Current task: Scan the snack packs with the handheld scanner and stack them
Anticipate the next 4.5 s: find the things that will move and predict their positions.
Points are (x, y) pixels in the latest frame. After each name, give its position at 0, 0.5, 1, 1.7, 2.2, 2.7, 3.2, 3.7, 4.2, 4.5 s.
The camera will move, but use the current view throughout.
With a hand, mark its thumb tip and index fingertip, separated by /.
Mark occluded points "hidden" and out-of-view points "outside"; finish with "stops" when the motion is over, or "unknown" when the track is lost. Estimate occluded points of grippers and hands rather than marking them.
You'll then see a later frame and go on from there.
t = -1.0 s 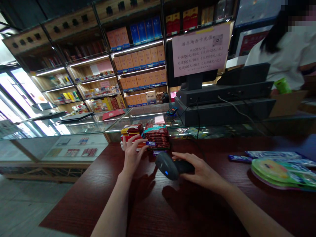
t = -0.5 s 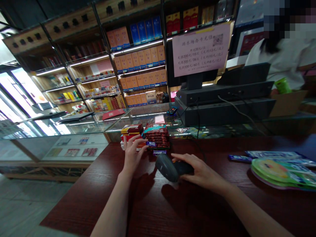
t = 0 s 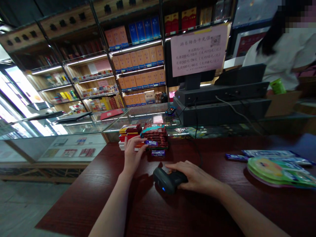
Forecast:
purple candy stick pack: (151, 143) (159, 145) (160, 149) (157, 153) stops
left hand: (146, 145)/(144, 141) (153, 146)/(149, 144) (153, 146)/(149, 145) (150, 158)/(151, 157) (151, 158)/(151, 156) (150, 157)/(150, 153) (148, 157)/(149, 151) (150, 152)/(151, 150) (171, 146)/(172, 145) (191, 146)/(192, 145)
right hand: (178, 187)/(165, 167) (177, 160)/(172, 150) (168, 153)/(166, 152) (166, 157)/(163, 158) (167, 156)/(165, 156) (166, 155)/(163, 154) (169, 154)/(166, 152) (189, 151)/(185, 152) (209, 150)/(203, 149) (225, 149)/(219, 148)

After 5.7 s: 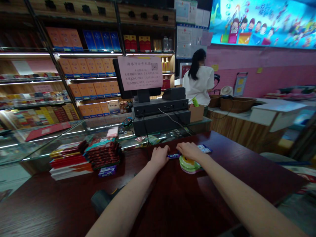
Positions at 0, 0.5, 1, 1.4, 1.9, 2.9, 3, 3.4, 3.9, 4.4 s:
purple candy stick pack: (174, 156) (162, 150) (143, 152) (127, 157) (119, 163) (120, 163) (120, 164) (119, 164) (112, 162) (104, 160)
left hand: (167, 157)/(169, 152) (154, 153)/(155, 148) (133, 156)/(132, 152) (114, 163)/(114, 159) (107, 169)/(106, 163) (105, 169)/(105, 163) (105, 168)/(105, 163) (104, 168)/(106, 164) (97, 165)/(100, 161) (89, 164)/(91, 160)
right hand: (177, 147)/(178, 150) (168, 152)/(164, 146) (149, 152)/(145, 148) (132, 158)/(130, 154) (123, 164)/(121, 162) (124, 164)/(119, 162) (123, 165)/(119, 164) (123, 165)/(119, 164) (121, 174)/(116, 162) (120, 209)/(109, 185)

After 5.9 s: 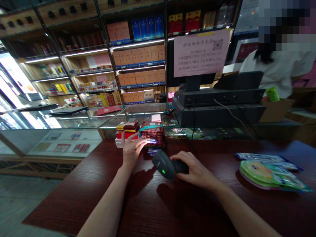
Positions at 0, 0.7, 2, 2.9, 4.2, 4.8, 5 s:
black handheld barcode scanner: (168, 165) (165, 179) (167, 177) stops
purple candy stick pack: (152, 141) (153, 142) (155, 149) (154, 150) (153, 151) (156, 151) (156, 151)
left hand: (145, 142)/(147, 140) (146, 142)/(147, 139) (150, 146)/(149, 146) (148, 150)/(147, 149) (146, 152)/(146, 152) (145, 146)/(146, 144) (148, 146)/(150, 144)
right hand: (176, 173)/(170, 162) (175, 187)/(165, 173) (162, 149)/(163, 149) (161, 152)/(159, 149) (162, 153)/(159, 151) (173, 151)/(169, 149) (181, 152)/(177, 150)

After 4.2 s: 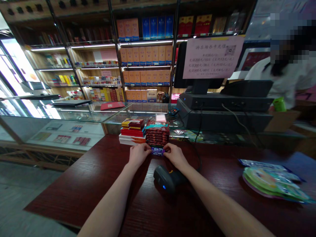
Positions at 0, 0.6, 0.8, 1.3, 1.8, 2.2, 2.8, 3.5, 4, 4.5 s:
green and yellow lollipop pack: (272, 182) (272, 182) (272, 182) (272, 182) (272, 182) (272, 182) (265, 177) (233, 169) (228, 166) (210, 154)
green and blue snack pack: (273, 192) (273, 192) (273, 192) (273, 192) (273, 192) (273, 192) (273, 192) (240, 183) (242, 179) (242, 179)
left hand: (151, 150)/(150, 150) (149, 144)/(151, 142) (153, 145)/(155, 143) (171, 147)/(172, 146) (197, 152)/(198, 153) (218, 160)/(220, 159) (242, 173)/(246, 167) (233, 178)/(231, 159) (227, 176)/(226, 157) (206, 162)/(206, 146)
right hand: (166, 153)/(163, 150) (178, 152)/(174, 150) (186, 153)/(182, 151) (210, 153)/(204, 151) (239, 157)/(232, 153) (257, 160)/(249, 156) (280, 167)/(273, 169) (239, 163)/(235, 164) (236, 159)/(232, 160) (221, 152)/(217, 147)

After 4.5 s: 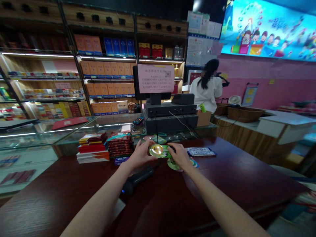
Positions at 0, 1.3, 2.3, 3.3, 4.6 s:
black handheld barcode scanner: (136, 181) (136, 181) (136, 181) (136, 181) (131, 166)
green and yellow lollipop pack: (160, 151) (125, 159) (127, 156) (118, 153) (104, 155)
left hand: (156, 158)/(156, 146) (116, 169)/(116, 152) (118, 162)/(119, 149) (111, 162)/(110, 150) (96, 163)/(94, 150)
right hand: (169, 148)/(167, 144) (135, 163)/(135, 148) (137, 148)/(135, 155) (138, 160)/(137, 154) (138, 173)/(134, 153)

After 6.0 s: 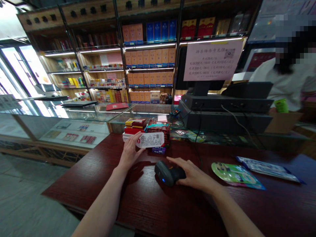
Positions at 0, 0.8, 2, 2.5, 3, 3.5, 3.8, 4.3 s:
green and yellow lollipop pack: (150, 140) (170, 152) (167, 148) (167, 151) (152, 145) (133, 154) (131, 157) (129, 157)
left hand: (143, 147)/(142, 134) (156, 153)/(160, 146) (154, 147)/(153, 138) (153, 153)/(151, 138) (137, 142)/(137, 131) (124, 147)/(125, 142) (127, 152)/(124, 146) (127, 157)/(124, 146)
right hand: (178, 183)/(166, 159) (186, 145)/(176, 150) (180, 151)/(182, 144) (175, 162)/(180, 145) (159, 154)/(162, 140) (138, 162)/(142, 149) (135, 165)/(140, 153) (133, 166)/(138, 154)

